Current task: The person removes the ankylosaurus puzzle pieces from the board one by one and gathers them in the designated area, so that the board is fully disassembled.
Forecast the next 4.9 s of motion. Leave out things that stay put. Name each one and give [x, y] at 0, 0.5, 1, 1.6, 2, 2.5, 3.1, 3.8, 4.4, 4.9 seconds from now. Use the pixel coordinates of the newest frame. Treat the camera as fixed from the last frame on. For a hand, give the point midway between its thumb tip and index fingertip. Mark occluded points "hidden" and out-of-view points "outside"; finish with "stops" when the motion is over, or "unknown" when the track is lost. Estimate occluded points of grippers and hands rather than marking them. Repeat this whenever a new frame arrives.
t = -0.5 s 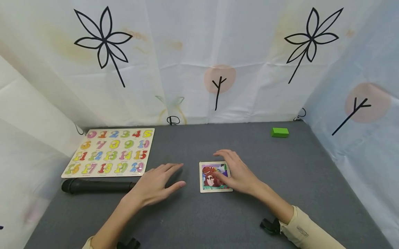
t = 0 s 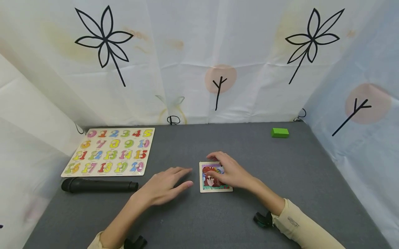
left hand: [191, 178] [195, 182] [199, 185] stops

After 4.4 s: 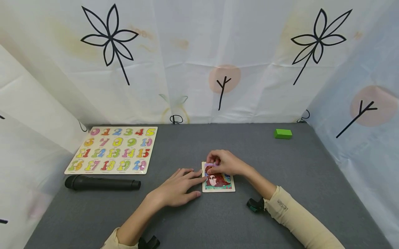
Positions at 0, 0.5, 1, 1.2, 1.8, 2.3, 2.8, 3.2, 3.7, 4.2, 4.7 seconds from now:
purple and red corner puzzle piece: [209, 167] [211, 165] [226, 161] [232, 159] [239, 156] stops
right hand: [207, 169] [210, 165] [225, 160] [231, 158] [238, 156] [238, 156] [238, 156] [232, 158] [222, 164] [213, 169] [210, 171]

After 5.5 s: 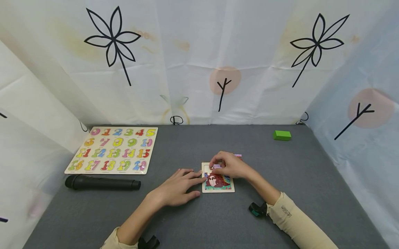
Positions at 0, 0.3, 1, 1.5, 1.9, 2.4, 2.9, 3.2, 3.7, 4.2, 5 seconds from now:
pink and red edge puzzle piece: [216, 167] [216, 167] [221, 162] [231, 160] [241, 157] [247, 157] [247, 157] stops
right hand: [211, 171] [212, 169] [218, 162] [229, 159] [238, 156] [245, 156] [245, 157] [245, 157] [244, 156] [237, 159] [223, 168]

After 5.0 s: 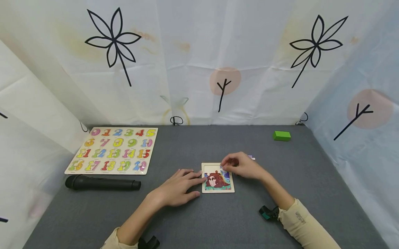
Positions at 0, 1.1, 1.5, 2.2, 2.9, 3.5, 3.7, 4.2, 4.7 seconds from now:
purple and green corner puzzle piece: [224, 170] [225, 168] [225, 167] [230, 167] [247, 161] [257, 159] stops
right hand: [223, 169] [221, 172] [220, 170] [228, 165] [245, 158] [255, 155] stops

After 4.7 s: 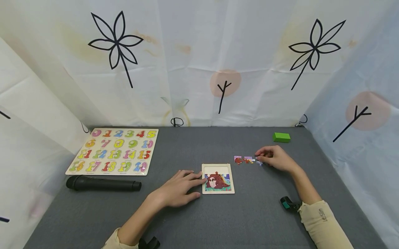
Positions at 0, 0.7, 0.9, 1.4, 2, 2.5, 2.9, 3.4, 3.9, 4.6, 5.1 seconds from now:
blue and red edge puzzle piece: [209, 178] [209, 178] [209, 178] [209, 178] [209, 178] [209, 178] [208, 177] [208, 176] [213, 174] [235, 166] [239, 167]
right hand: [257, 158] [247, 160] [242, 161] [228, 168] [211, 174] [206, 176] [205, 178] [206, 177] [210, 174] [233, 166] [237, 167]

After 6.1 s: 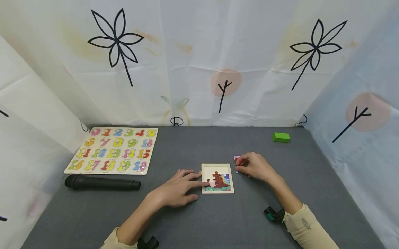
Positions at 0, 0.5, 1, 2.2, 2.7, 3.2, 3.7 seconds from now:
right hand: [236, 169] [230, 170] [219, 176] [217, 178] stops

